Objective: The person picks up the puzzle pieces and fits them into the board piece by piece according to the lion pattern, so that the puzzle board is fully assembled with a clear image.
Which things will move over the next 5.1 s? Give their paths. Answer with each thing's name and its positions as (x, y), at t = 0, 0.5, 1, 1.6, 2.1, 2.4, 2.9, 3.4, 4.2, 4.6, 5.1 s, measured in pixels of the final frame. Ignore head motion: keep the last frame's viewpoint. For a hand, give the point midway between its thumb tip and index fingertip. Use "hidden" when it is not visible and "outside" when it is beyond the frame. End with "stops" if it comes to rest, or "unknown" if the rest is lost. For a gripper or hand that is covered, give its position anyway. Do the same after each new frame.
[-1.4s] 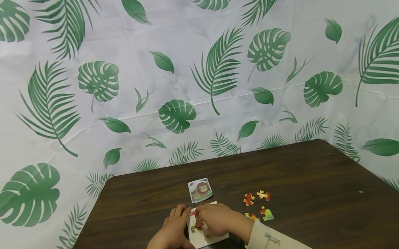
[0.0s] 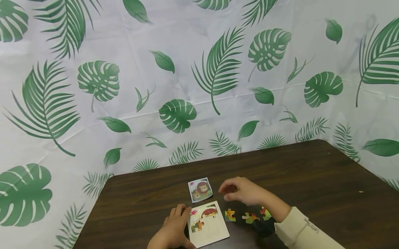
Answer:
red and orange lion mane puzzle piece: (249, 200) (249, 200) (249, 200) (249, 200) (248, 199) (248, 198) (247, 199) (244, 199) (235, 199) (225, 201) (215, 211)
right hand: (223, 195) (233, 192) (240, 196) (246, 196) (248, 199) (248, 199) (247, 200) (245, 197) (235, 194) (225, 196) (215, 203)

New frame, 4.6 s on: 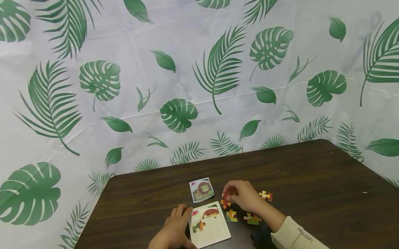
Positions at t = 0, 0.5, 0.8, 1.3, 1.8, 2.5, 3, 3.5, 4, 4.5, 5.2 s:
red and orange lion mane puzzle piece: (226, 201) (215, 211) (212, 218) (208, 222) stops
right hand: (226, 197) (216, 203) (213, 209) (209, 215) (209, 215) (210, 216) (207, 221) (207, 222) (207, 223) (206, 223) (229, 192)

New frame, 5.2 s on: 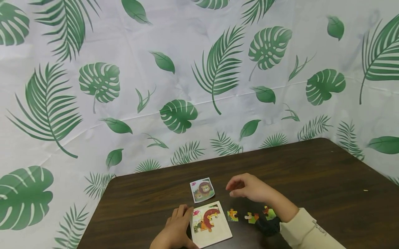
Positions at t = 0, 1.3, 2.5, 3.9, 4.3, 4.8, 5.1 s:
yellow lion face puzzle piece: hidden (265, 194) (263, 193) (259, 189) (247, 191) (235, 197) (230, 200)
right hand: (230, 192) (263, 193) (263, 193) (260, 191) (248, 191) (236, 196) (231, 199)

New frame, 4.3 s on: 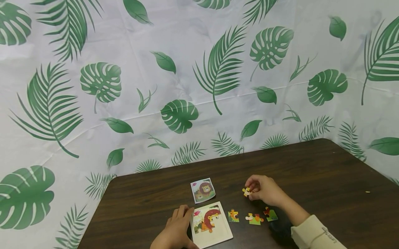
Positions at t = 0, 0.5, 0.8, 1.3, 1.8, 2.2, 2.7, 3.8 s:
yellow lion face puzzle piece: (248, 192) (236, 197) (230, 201) (221, 212) (216, 218) stops
right hand: (249, 192) (237, 196) (232, 200) (222, 209) (217, 216) stops

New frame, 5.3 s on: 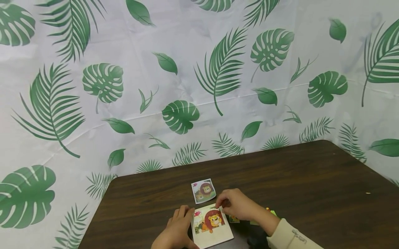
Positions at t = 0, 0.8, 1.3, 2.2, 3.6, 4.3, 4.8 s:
green and orange corner puzzle piece: (234, 219) (234, 219) (234, 219) (234, 216) (234, 212) (229, 212) (219, 220)
right hand: (221, 209) (232, 212) (235, 215) (236, 217) (235, 209) (227, 208) (218, 215)

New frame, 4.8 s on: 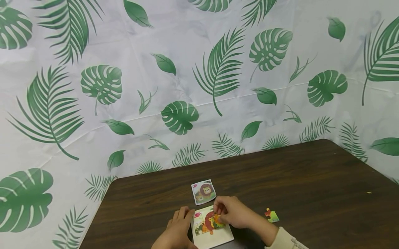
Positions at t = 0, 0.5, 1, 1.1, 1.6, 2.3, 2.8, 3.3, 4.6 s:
green and orange corner puzzle piece: (218, 221) (209, 228) (205, 233) (205, 234) (203, 236) stops
right hand: (218, 216) (211, 223) (207, 228) (207, 229) (205, 232) (206, 234) (206, 237) stops

